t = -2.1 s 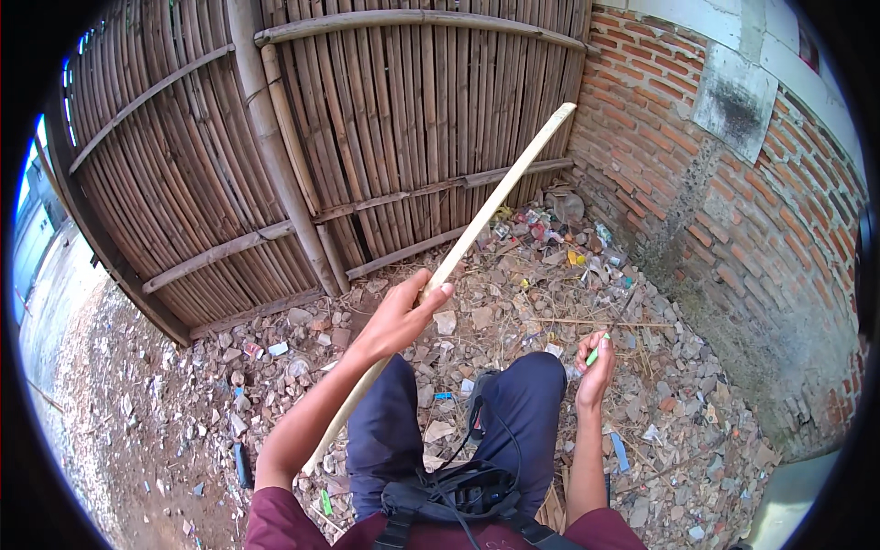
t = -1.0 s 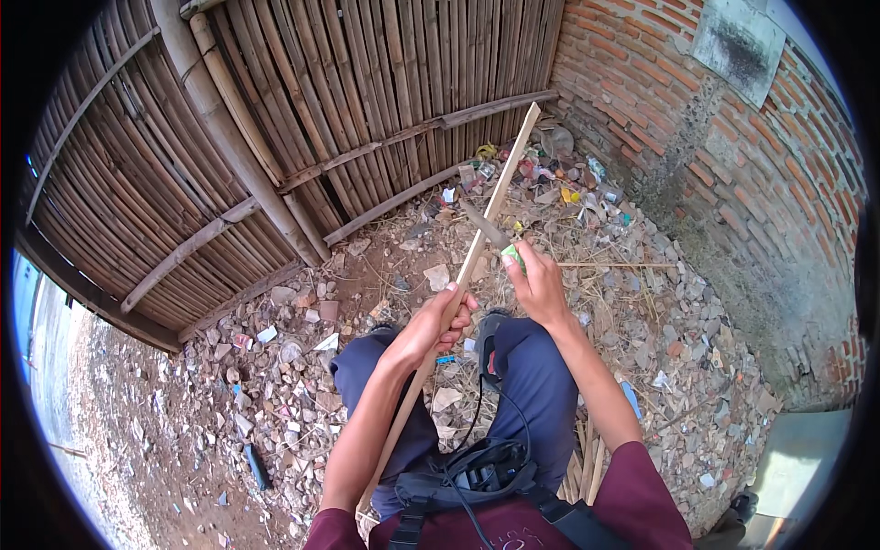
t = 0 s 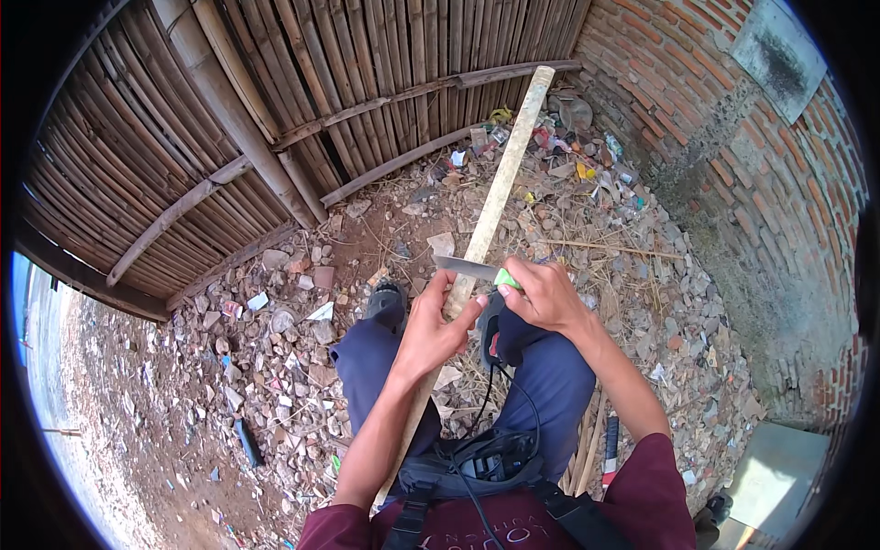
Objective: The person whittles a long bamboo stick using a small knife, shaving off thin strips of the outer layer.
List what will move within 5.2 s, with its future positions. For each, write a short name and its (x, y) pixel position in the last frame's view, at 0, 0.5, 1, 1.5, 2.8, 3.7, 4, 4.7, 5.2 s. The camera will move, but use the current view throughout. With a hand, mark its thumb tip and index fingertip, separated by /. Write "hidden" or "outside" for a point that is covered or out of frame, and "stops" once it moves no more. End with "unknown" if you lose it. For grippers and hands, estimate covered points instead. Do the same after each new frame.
long pale bamboo strip: (467, 275) (459, 290) (459, 288) (459, 286) (458, 308) (484, 300) (472, 289) (460, 288) (458, 284)
small knife with green handle: (492, 274) (480, 282) (479, 282) (480, 279) (551, 181) (579, 189) (564, 198) (461, 301) (462, 297)
left hand: (486, 298)/(472, 287) (488, 295)/(471, 298) (471, 282)/(461, 306) (472, 279)/(464, 304) (459, 335)/(446, 352) (457, 309)/(479, 346) (451, 332)/(461, 354) (461, 311)/(466, 324) (451, 302)/(455, 326)
right hand: (503, 288)/(511, 275) (492, 297)/(503, 285) (489, 296)/(502, 284) (489, 293)/(503, 282) (555, 194)/(559, 202) (528, 219)/(547, 212) (546, 213)/(546, 223) (475, 316)/(487, 303) (475, 312)/(490, 301)

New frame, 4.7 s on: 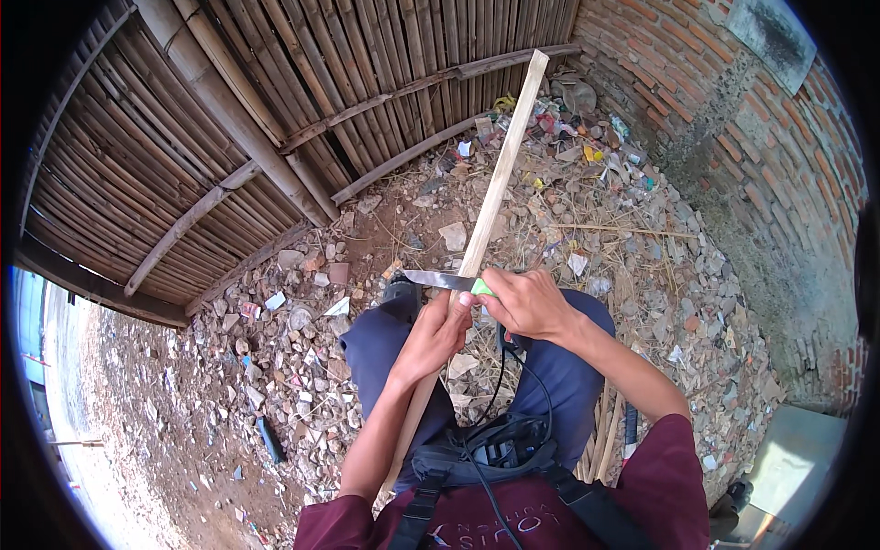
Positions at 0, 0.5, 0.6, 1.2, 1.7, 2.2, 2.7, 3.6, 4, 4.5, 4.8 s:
long pale bamboo strip: (466, 272) (464, 269) (465, 267) (464, 264) (461, 272) (460, 285) (470, 271) (472, 270) (468, 282) (467, 300) (470, 285)
small knife with green handle: (467, 285) (468, 281) (469, 280) (471, 274) (496, 219) (539, 184) (485, 279) (484, 277) (492, 258) (581, 152) (562, 174)
left hand: (467, 294)/(474, 308) (457, 286)/(463, 310) (458, 285)/(463, 312) (459, 280)/(461, 311) (457, 292)/(456, 322) (450, 312)/(457, 335) (455, 308)/(463, 327) (457, 310)/(462, 333) (455, 319)/(460, 340) (445, 353)/(449, 369) (438, 347)/(451, 364)
right hand: (482, 299)/(493, 285) (481, 295)/(496, 284) (482, 295)/(496, 283) (483, 286)/(498, 276) (507, 235)/(520, 230) (547, 204)/(546, 209) (498, 294)/(510, 280) (497, 290)/(511, 276) (506, 271)/(521, 261) (591, 166)/(587, 160) (578, 193)/(577, 188)

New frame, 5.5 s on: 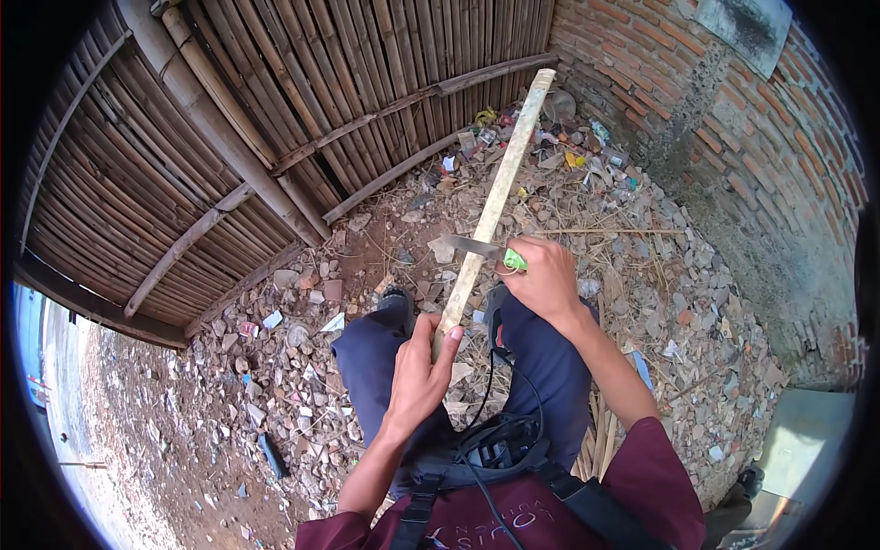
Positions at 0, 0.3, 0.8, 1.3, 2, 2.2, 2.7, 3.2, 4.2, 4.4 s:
long pale bamboo strip: (462, 289) (465, 275) (468, 261) (460, 263) (453, 258) (462, 261) (456, 264) (461, 286) (445, 256) (456, 265)
small knife with green handle: (500, 254) (496, 244) (492, 255) (481, 258) (475, 252) (496, 216) (504, 177) (566, 94) (526, 200) (513, 204)
left hand: (456, 327)/(448, 331) (472, 304)/(458, 307) (479, 296)/(456, 292) (473, 288)/(458, 278) (465, 284)/(444, 274) (472, 297)/(451, 288) (455, 328)/(438, 316) (439, 379)/(425, 366) (434, 281)/(454, 291) (444, 288)/(465, 304)
right hand: (503, 266)/(510, 256) (498, 249)/(500, 240) (495, 256)/(495, 248) (491, 253)/(487, 243) (477, 240)/(482, 239) (493, 209)/(499, 212) (503, 170)/(507, 183) (561, 99)/(562, 121) (501, 218)/(494, 225) (485, 225)/(473, 228)

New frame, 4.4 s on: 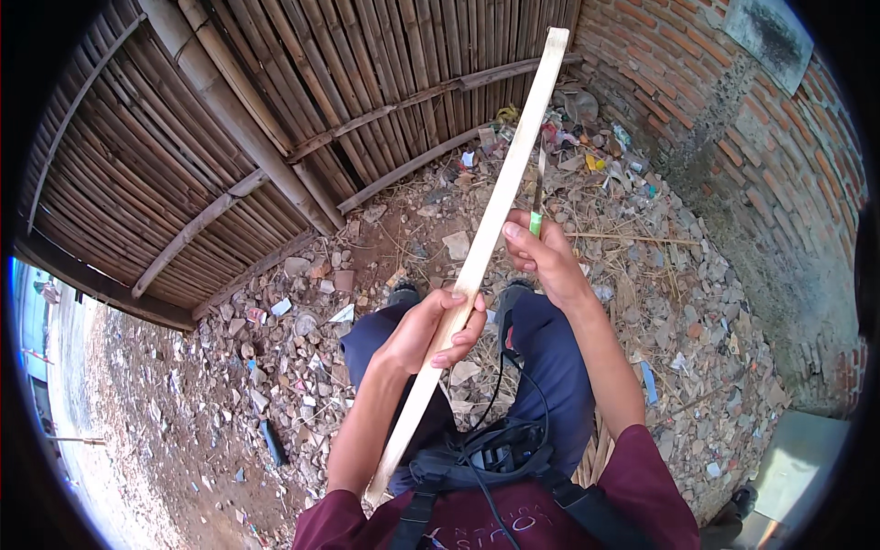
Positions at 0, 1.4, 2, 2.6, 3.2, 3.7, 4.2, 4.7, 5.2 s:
long pale bamboo strip: (474, 268) (487, 261) (499, 267) (497, 277) (491, 282) stops
small knife with green handle: (536, 209) (541, 222) (538, 263) (513, 304) (501, 316) (499, 320) (497, 319) stops
left hand: (461, 291)/(481, 308) (467, 292)/(491, 313) (495, 315)/(477, 302) (498, 321)/(474, 305) (484, 322)/(466, 307) (483, 324)/(470, 315) (479, 322)/(468, 318) (476, 317)/(467, 317) (479, 312)/(471, 308)
right hand: (506, 229)/(493, 231) (532, 241)/(520, 244) (537, 281)/(543, 268) (514, 323)/(532, 304) (503, 335)/(526, 317) (501, 339)/(522, 318) (497, 340)/(520, 317) (495, 335)/(521, 315) (498, 331)/(526, 316)

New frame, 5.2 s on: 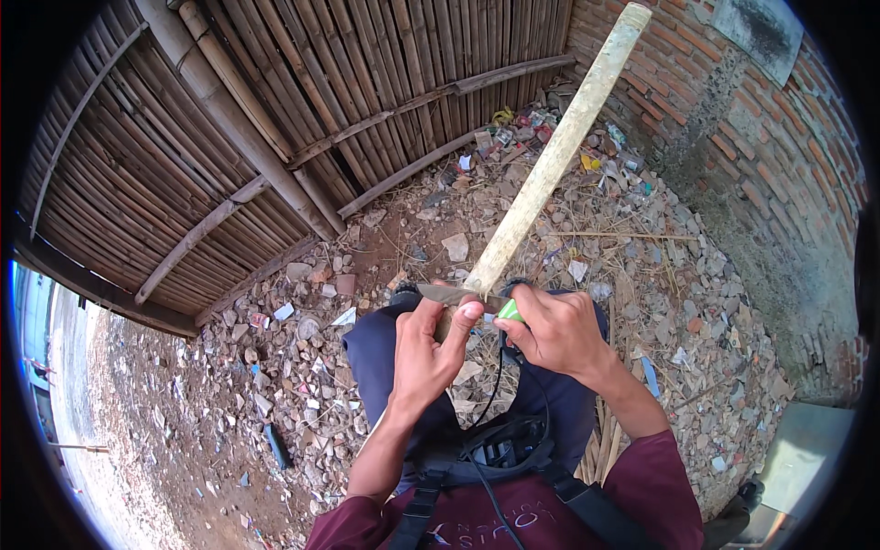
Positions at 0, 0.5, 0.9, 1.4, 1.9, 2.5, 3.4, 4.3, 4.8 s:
long pale bamboo strip: (485, 274) (487, 270) (487, 268) (490, 263) (483, 280) (480, 290) (478, 290) (481, 328) (461, 292)
small knife with green handle: (495, 304) (495, 300) (495, 298) (498, 295) (588, 206) (527, 264) (490, 313) (579, 168) (503, 301)
left hand: (476, 304)/(468, 301) (475, 299)/(468, 297) (476, 298)/(467, 294) (471, 295)/(463, 296) (459, 315)/(448, 334) (470, 326)/(464, 339) (498, 341)/(471, 325) (483, 381)/(452, 379) (457, 338)/(441, 330)
right hand: (494, 322)/(522, 307) (494, 318)/(520, 303) (494, 316)/(522, 301) (496, 310)/(524, 297) (561, 237)/(579, 241) (524, 283)/(527, 273) (489, 331)/(511, 310) (579, 180)/(586, 192) (502, 317)/(516, 296)

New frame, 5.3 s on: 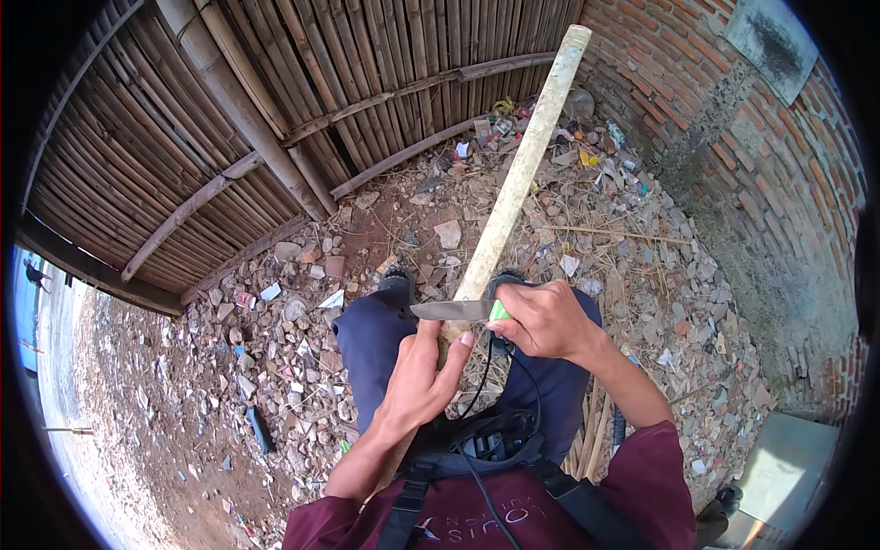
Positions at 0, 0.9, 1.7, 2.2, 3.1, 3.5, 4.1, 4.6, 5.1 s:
long pale bamboo strip: (474, 282) (460, 301) (443, 324) (390, 287) (375, 246) (373, 99) (463, 83) (456, 115) (505, 214)
small knife with green handle: (485, 311) (527, 205) (569, 137) (613, 192) (526, 202) (552, 152) (538, 143) (607, 189) (634, 219)
left hand: (466, 337)/(456, 313) (452, 351)/(440, 345) (426, 386)/(416, 386) (395, 335)/(379, 336) (396, 260)/(396, 224) (372, 154)/(314, 64) (484, 137)/(486, 122) (452, 143)/(463, 129) (499, 256)/(486, 226)
right hand: (488, 326)/(509, 305) (526, 222)/(537, 219) (583, 146)/(587, 157) (610, 185)/(609, 203) (510, 243)/(524, 215) (500, 194)/(537, 186) (485, 159)/(517, 178) (612, 197)/(582, 206) (648, 227)/(616, 265)

